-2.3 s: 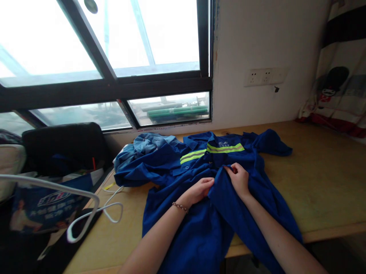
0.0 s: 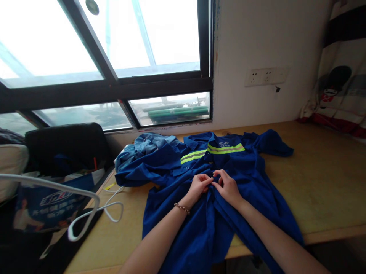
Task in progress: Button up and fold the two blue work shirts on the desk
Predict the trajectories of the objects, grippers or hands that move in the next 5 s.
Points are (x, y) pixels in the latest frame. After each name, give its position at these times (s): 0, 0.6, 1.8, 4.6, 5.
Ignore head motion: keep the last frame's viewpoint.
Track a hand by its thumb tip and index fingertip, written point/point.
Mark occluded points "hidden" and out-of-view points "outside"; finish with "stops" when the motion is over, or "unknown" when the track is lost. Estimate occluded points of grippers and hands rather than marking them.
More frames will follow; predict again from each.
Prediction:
dark blue work shirt with reflective stripe: (214, 190) (214, 191) (214, 191) (148, 144) (154, 156)
left hand: (213, 178)/(211, 183) (215, 183)/(216, 187) (215, 184)/(218, 187) (151, 148)/(149, 138) (159, 163)/(152, 153)
right hand: (215, 182)/(214, 175) (215, 184)/(212, 181) (216, 184)/(210, 181) (231, 175)/(226, 174) (229, 176)/(225, 176)

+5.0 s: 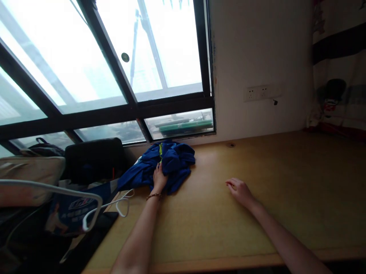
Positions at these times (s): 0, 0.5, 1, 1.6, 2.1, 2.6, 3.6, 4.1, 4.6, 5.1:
left hand: (167, 173)/(162, 163) (204, 197)/(208, 196) (200, 190)/(198, 197) stops

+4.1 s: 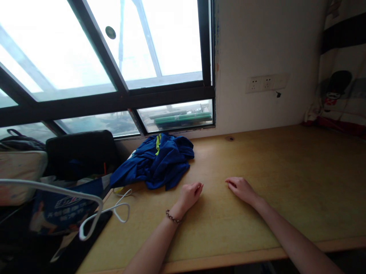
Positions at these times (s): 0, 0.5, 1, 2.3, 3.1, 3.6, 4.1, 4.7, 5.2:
dark blue work shirt with reflective stripe: (158, 161) (158, 161) (158, 161) (158, 161) (207, 185) (238, 186) (256, 195) (261, 199) (261, 210)
left hand: (201, 187)/(199, 193) (201, 186)/(199, 193) (201, 186)/(199, 193) (196, 182)/(198, 183) (212, 175)/(207, 157) (198, 208)/(191, 185) (176, 196)/(181, 186) (219, 188)/(215, 175) (229, 175)/(225, 166)
right hand: (229, 184)/(225, 183) (230, 184)/(225, 183) (230, 184)/(225, 183) (230, 183)/(225, 183) (238, 169)/(234, 168) unknown

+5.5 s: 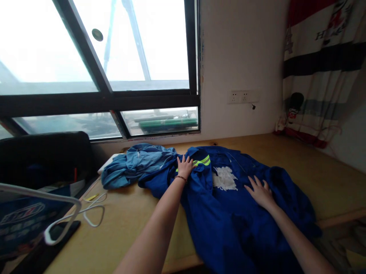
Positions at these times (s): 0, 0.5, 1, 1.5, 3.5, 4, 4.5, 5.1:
dark blue work shirt with reflective stripe: (237, 205) (239, 199) (231, 204) (224, 203) (219, 209) (218, 205) (216, 203) (212, 204)
left hand: (196, 166)/(195, 160) (228, 205)/(225, 206) (191, 208)/(190, 217) (218, 257)/(216, 236) unknown
right hand: (246, 186)/(249, 177) (235, 167)/(238, 161) (234, 169)/(234, 165) (267, 226)/(270, 218) (243, 179)/(244, 172) (214, 166)/(210, 163) (206, 181)/(202, 177) (207, 182)/(203, 180)

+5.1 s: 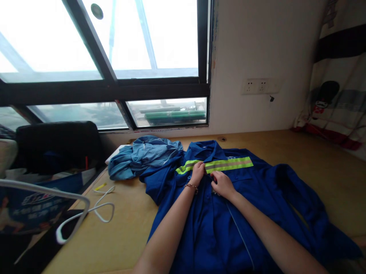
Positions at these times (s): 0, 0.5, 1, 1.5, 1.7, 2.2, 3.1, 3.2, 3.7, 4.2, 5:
left hand: (205, 164)/(206, 167) (212, 170)/(212, 167) (214, 169)/(212, 171) (212, 169)/(210, 168) (212, 170)/(210, 169) (214, 169)/(211, 171) (212, 168)/(207, 165) (211, 168)/(207, 165) (212, 169)/(206, 164) (212, 167)/(208, 161) (209, 167)/(210, 158)

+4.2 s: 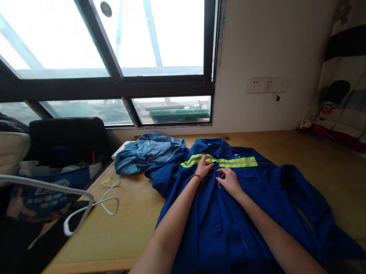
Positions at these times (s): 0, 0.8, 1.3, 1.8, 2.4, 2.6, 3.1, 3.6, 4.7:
left hand: (215, 164)/(211, 159) (213, 165)/(213, 156) (213, 181)/(213, 180) (213, 176)/(211, 176) (215, 178)/(210, 178) (214, 177)/(209, 177) (214, 178)/(209, 176) (214, 181)/(210, 175) (217, 171)/(214, 167)
right hand: (218, 177)/(217, 170) (223, 179)/(220, 176) (224, 175)/(219, 176) (218, 176)/(215, 175) (214, 182)/(215, 182) (214, 181)/(215, 181) (216, 177)/(216, 181) (216, 179)/(218, 183) (219, 190)/(220, 185)

